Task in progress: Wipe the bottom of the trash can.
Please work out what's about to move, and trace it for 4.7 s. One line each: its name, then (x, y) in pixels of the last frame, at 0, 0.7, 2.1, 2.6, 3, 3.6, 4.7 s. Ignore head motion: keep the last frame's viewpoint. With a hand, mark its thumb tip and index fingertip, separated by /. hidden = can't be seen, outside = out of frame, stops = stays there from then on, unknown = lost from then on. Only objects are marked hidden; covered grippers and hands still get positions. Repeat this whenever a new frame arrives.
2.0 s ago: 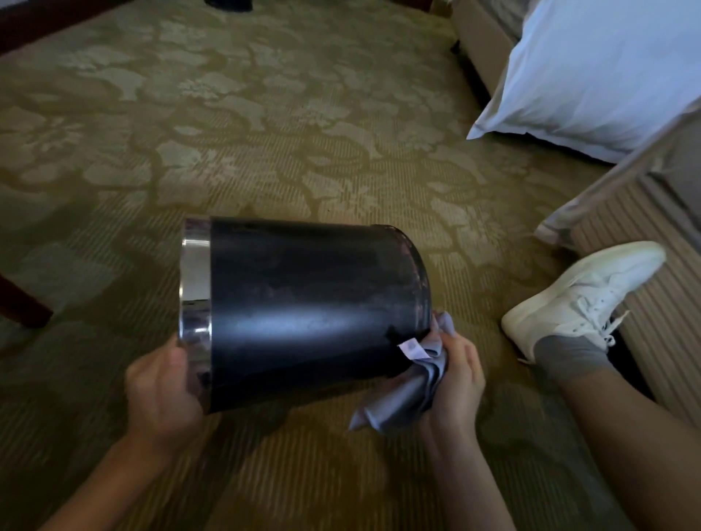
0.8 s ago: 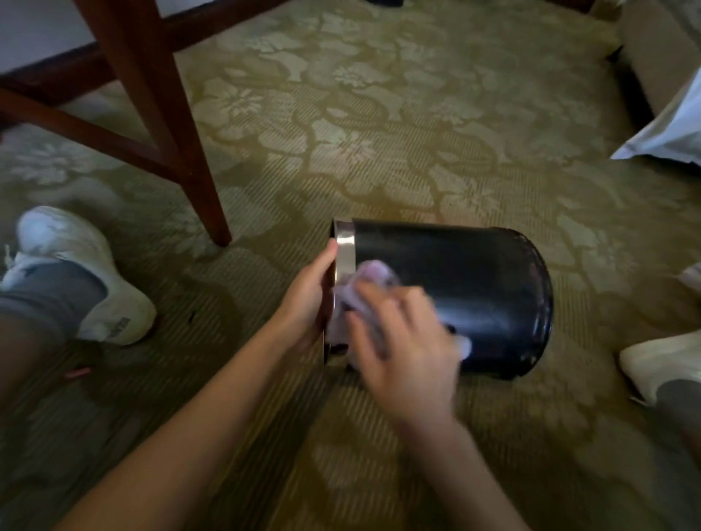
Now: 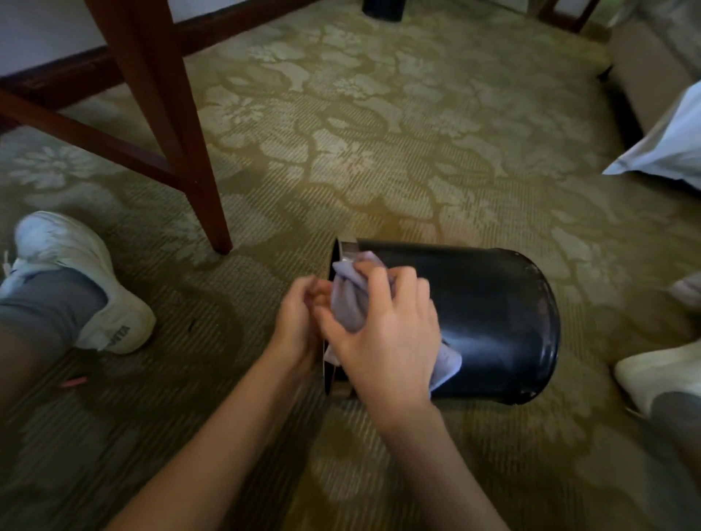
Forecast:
black trash can with chrome rim: (451, 320) (460, 316) (513, 329) (532, 344) (536, 339) (486, 304) (494, 303)
light purple rag: (353, 296) (400, 362) (628, 384) (606, 387) (687, 420) (606, 346) (523, 434)
left hand: (321, 280)/(349, 288) (327, 306)/(324, 296) (448, 362)/(446, 295) (459, 378)/(442, 312) (441, 350)/(426, 373) (430, 292)/(418, 294) (435, 303)/(412, 310)
right hand: (330, 305)/(367, 266) (391, 401)/(393, 335) (591, 375)/(615, 346) (595, 380)/(617, 357) (660, 401)/(696, 387) (573, 331)/(595, 311) (536, 392)/(564, 377)

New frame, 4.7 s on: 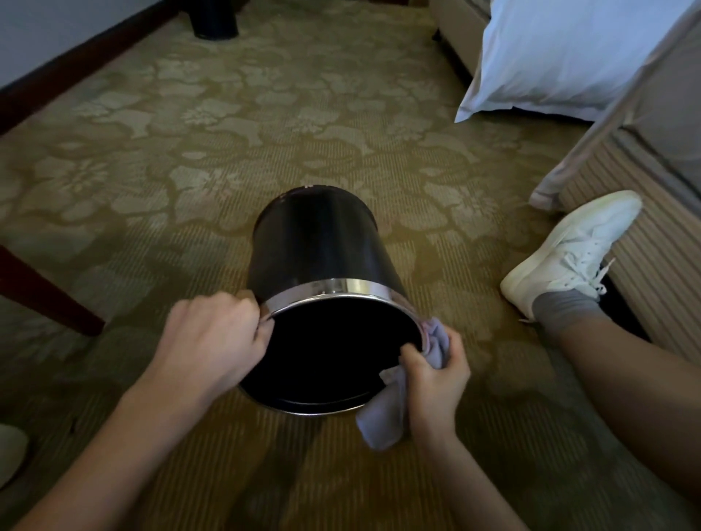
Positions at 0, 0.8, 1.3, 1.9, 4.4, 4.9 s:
black trash can with chrome rim: (326, 287) (348, 295) (372, 290) (320, 277) (301, 295) (232, 332)
light purple rag: (400, 389) (406, 323) (449, 387) (323, 316) hidden (398, 338)
left hand: (273, 308)/(248, 325) (290, 349)/(266, 327) (307, 314)/(288, 319) (291, 318)/(282, 314) (265, 361)/(274, 309) (112, 346)/(153, 301)
right hand: (402, 347)/(417, 324) (395, 319)/(410, 296) (447, 357)/(466, 336) (331, 309)/(335, 289) unknown

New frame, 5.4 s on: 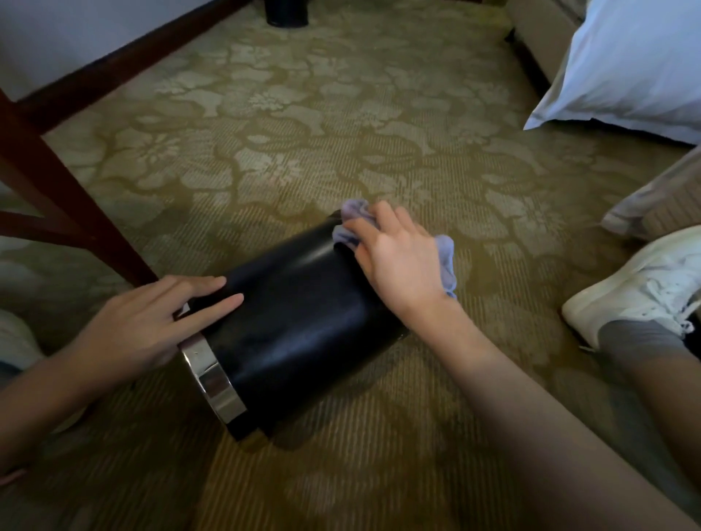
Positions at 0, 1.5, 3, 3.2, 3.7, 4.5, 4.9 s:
black trash can with chrome rim: (298, 323) (277, 297) (262, 274) (267, 285) (262, 275) (250, 272) (268, 286)
light purple rag: (359, 222) (400, 296) (394, 260) (350, 191) (371, 268) (371, 250) (323, 184)
left hand: (211, 326)/(236, 289) (188, 296)/(207, 246) (139, 244)/(169, 253) (146, 253)/(172, 258) (138, 246)/(160, 245) (139, 282)/(171, 274) (140, 267)/(159, 267)
right hand: (361, 240)/(356, 220) (397, 326)/(392, 293) (387, 275)/(384, 244) (340, 206)/(331, 191) (367, 295)/(362, 264) (368, 210)/(355, 202) (323, 206)/(319, 192)

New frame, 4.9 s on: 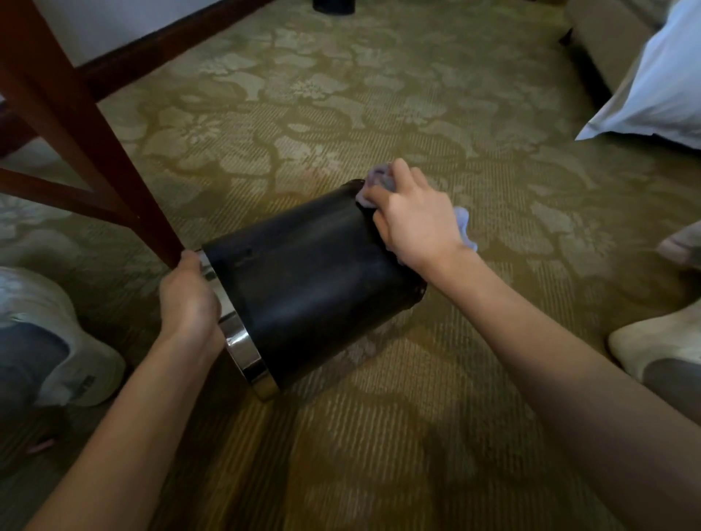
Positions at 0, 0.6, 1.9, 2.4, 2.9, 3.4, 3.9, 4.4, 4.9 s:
black trash can with chrome rim: (309, 285) (296, 266) (302, 279) (299, 271) (293, 258) (286, 259) (285, 247) (305, 298) (302, 294)
light purple rag: (378, 184) (420, 285) (442, 227) (366, 189) (416, 338) (368, 195) (397, 307) (407, 214) (410, 248)
left hand: (185, 254)/(202, 254) (176, 225)/(202, 227) (184, 241)/(203, 244) (188, 249)/(211, 246) (177, 225)/(196, 227) (189, 264)/(220, 261) (181, 238)/(203, 232) (183, 260)/(203, 258) (182, 259)/(205, 257)
right hand: (376, 207)/(372, 191) (418, 311)/(413, 275) (445, 205)/(436, 169) (364, 205)/(356, 186) (420, 326)/(414, 299) (368, 213)/(358, 183) (398, 314)/(397, 290) (411, 223)/(401, 193) (403, 278)/(400, 246)

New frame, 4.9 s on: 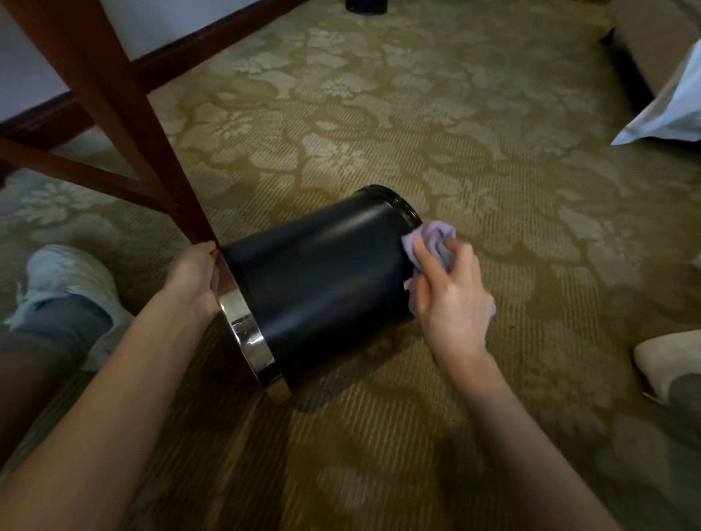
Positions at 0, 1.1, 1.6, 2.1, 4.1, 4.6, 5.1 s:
black trash can with chrome rim: (323, 285) (309, 272) (310, 267) (315, 267) (389, 274) (385, 286) (385, 286)
light purple rag: (430, 245) (419, 250) (425, 252) (421, 290) (358, 300) (646, 286) (512, 273)
left hand: (215, 246)/(236, 244) (223, 271)/(253, 285) (212, 254)/(239, 260) (213, 257)/(242, 266) (299, 312)/(302, 333) (299, 186)/(323, 182) (295, 203)/(317, 189)
right hand: (422, 274)/(421, 242) (414, 272)/(413, 241) (425, 248)/(422, 216) (420, 307)/(417, 280) (343, 333)/(337, 304) (610, 187)/(582, 184) (464, 233)/(474, 226)

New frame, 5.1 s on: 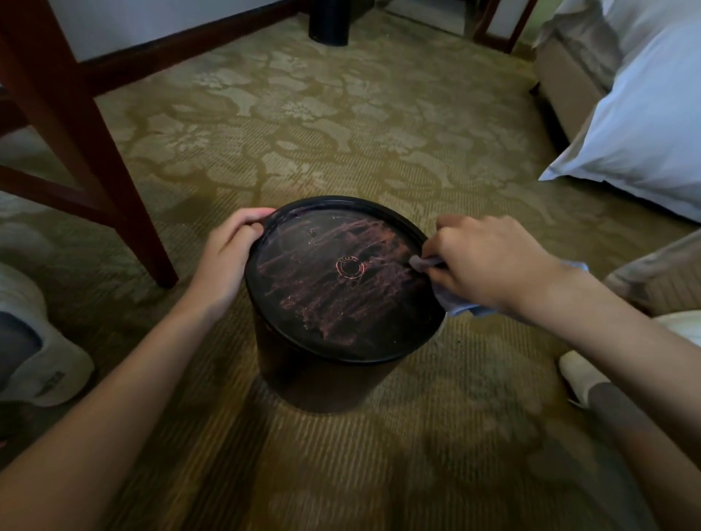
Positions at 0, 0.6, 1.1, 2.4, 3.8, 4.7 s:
light purple rag: (455, 293) (435, 409) (448, 355) (439, 310) (388, 334) (345, 344)
left hand: (255, 222)/(277, 209) (255, 225)/(276, 214) (256, 226)/(277, 213) (257, 228)/(279, 222) (257, 234)/(277, 224) (260, 236)/(278, 231)
right hand: (413, 256)/(422, 250) (331, 343)/(379, 358) (393, 313)/(408, 317) (404, 256)/(421, 265) (266, 298)/(282, 308) (296, 301)/(318, 304)

